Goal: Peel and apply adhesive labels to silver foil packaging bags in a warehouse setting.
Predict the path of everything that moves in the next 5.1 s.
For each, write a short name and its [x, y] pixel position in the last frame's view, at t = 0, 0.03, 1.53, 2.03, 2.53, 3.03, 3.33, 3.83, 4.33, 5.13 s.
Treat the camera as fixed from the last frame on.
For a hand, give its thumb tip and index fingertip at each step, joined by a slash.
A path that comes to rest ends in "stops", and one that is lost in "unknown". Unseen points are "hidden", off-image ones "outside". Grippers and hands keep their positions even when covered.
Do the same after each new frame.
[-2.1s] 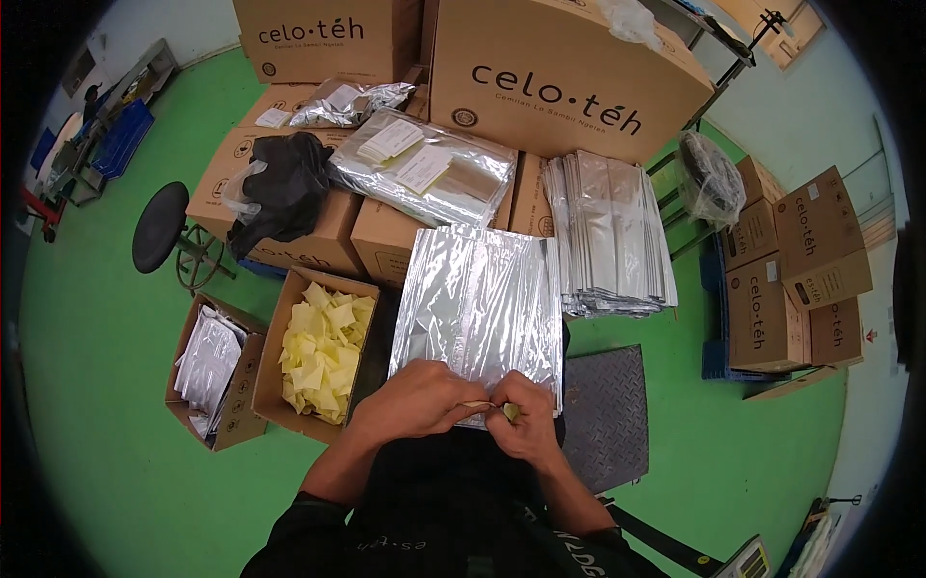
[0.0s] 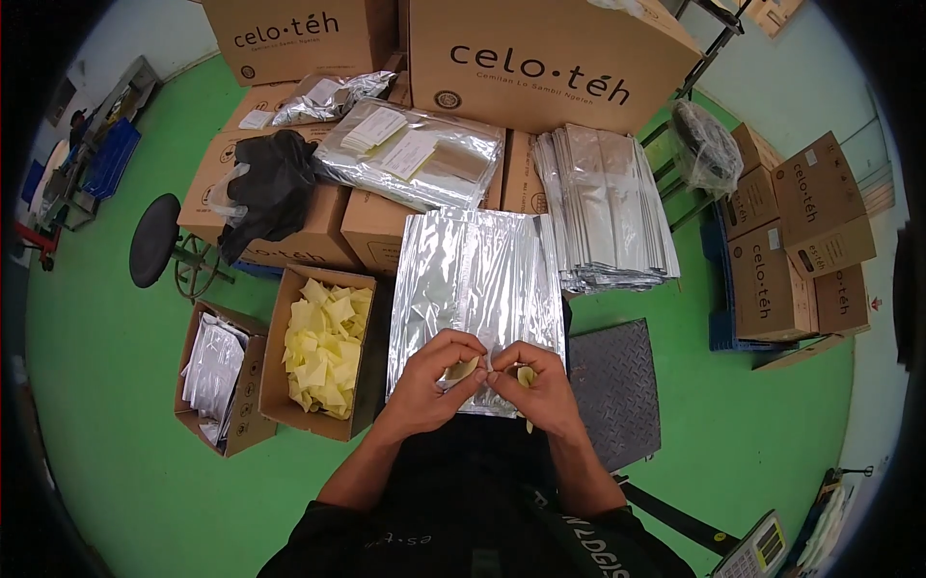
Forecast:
silver foil bag: [475, 306] [475, 306] [475, 306] [458, 313] [400, 298] [472, 312] [473, 311] [473, 311] [275, 317] [396, 335]
silver foil bag: hidden hidden hidden hidden hidden hidden hidden hidden [493, 305] [526, 282]
stack of silver foil bags: hidden hidden hidden [549, 276] [549, 276] [549, 276] [549, 276] [549, 276] [483, 297] [503, 281]
white adhesive label: [463, 371] [463, 371] [475, 337] [558, 306] [625, 301] [526, 314] [471, 319] [470, 320] [447, 332] [407, 352]
white adhesive label: hidden hidden [482, 399] [373, 329] [410, 351] [454, 341] [461, 362] [408, 312] [229, 376] [315, 360]
yellow backing paper scraps: [525, 379] [525, 379] [530, 397] [577, 385] [621, 382] [560, 390] hidden hidden hidden [507, 410]
left hand: [486, 375]/[485, 366] [486, 375]/[485, 366] [487, 378]/[482, 364] [398, 322]/[391, 321] [456, 350]/[441, 336] [483, 348]/[476, 328] [461, 374]/[470, 334] [426, 313]/[409, 298] [238, 360]/[241, 352] [331, 343]/[336, 344]
right hand: [491, 377]/[496, 376] [491, 377]/[497, 376] [502, 353]/[503, 346] [586, 321]/[584, 322] [652, 318]/[649, 325] [556, 322]/[554, 323] [494, 325]/[501, 326] [506, 337]/[529, 313] [553, 324]/[565, 312] [481, 357]/[478, 355]

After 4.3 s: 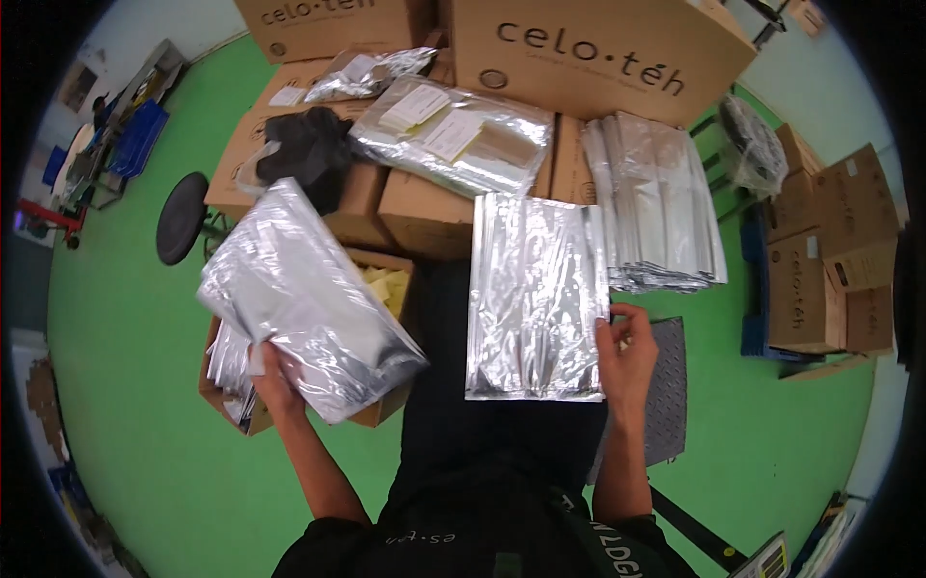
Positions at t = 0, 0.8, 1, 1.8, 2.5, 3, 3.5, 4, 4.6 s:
silver foil bag: [308, 301] [441, 330] [341, 304] [221, 369] stops
silver foil bag: [538, 299] [573, 280] [536, 290] [560, 311] [545, 303] stops
stack of silver foil bags: [538, 299] [556, 283] [518, 294] [554, 311] [546, 304] stops
white adhesive label: [489, 325] [446, 344] [349, 311] hidden hidden hidden hidden hidden hidden
white adhesive label: [258, 358] [349, 347] [285, 356] [285, 348] [494, 349] [516, 364] [513, 389] [519, 395] [530, 331]
yellow backing paper scraps: hidden [545, 411] [584, 396] [632, 394] [608, 388] [586, 383] hidden hidden [577, 373]
left hand: [268, 343]/[270, 334] [367, 331]/[372, 332] [294, 337]/[300, 331] [289, 335]/[295, 335] [504, 346]/[525, 341] [536, 370]/[534, 368] [526, 398]/[519, 396] [518, 400]/[507, 396] [529, 369]/[524, 355]
right hand: [599, 324]/[612, 313] [524, 354]/[520, 352] [580, 334]/[578, 344] [618, 326]/[614, 316] [568, 352]/[577, 326] [546, 377]/[550, 363] [536, 397]/[540, 389] [527, 396]/[532, 388] [540, 366]/[546, 365]

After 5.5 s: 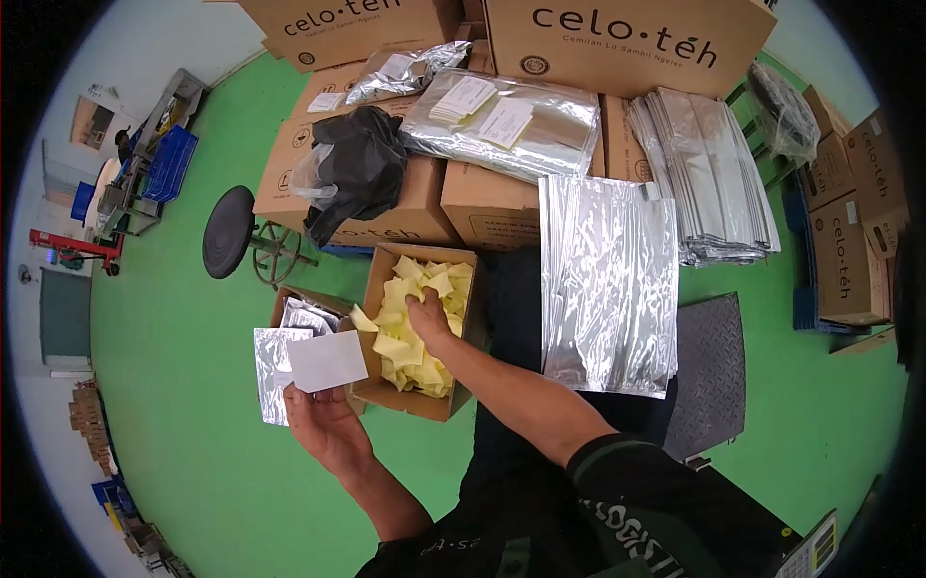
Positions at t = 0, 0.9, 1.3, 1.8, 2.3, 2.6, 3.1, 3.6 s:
silver foil bag: [609, 286] [608, 283] [606, 287] [616, 286] [305, 338] [296, 367] [316, 351] [310, 347]
stack of silver foil bags: [609, 286] [609, 286] [609, 286] [609, 286] [597, 286] [603, 286] [649, 287] [649, 287]
white adhesive label: [327, 361] [613, 297] [609, 299] [618, 301] [298, 344] [296, 368] hidden hidden
left hand: [291, 398]/[299, 370] [605, 348]/[610, 311] [591, 325]/[589, 292] [571, 283]/[554, 255] [296, 371]/[300, 367] [303, 399]/[309, 394] [314, 375]/[288, 380] [313, 377]/[300, 375]
right hand: [408, 295]/[420, 291] [630, 297]/[632, 300] [645, 314]/[677, 275] [681, 317]/[686, 307] [670, 296]/[665, 282] [673, 289]/[667, 283] [750, 332]/[750, 335] [732, 354]/[733, 357]

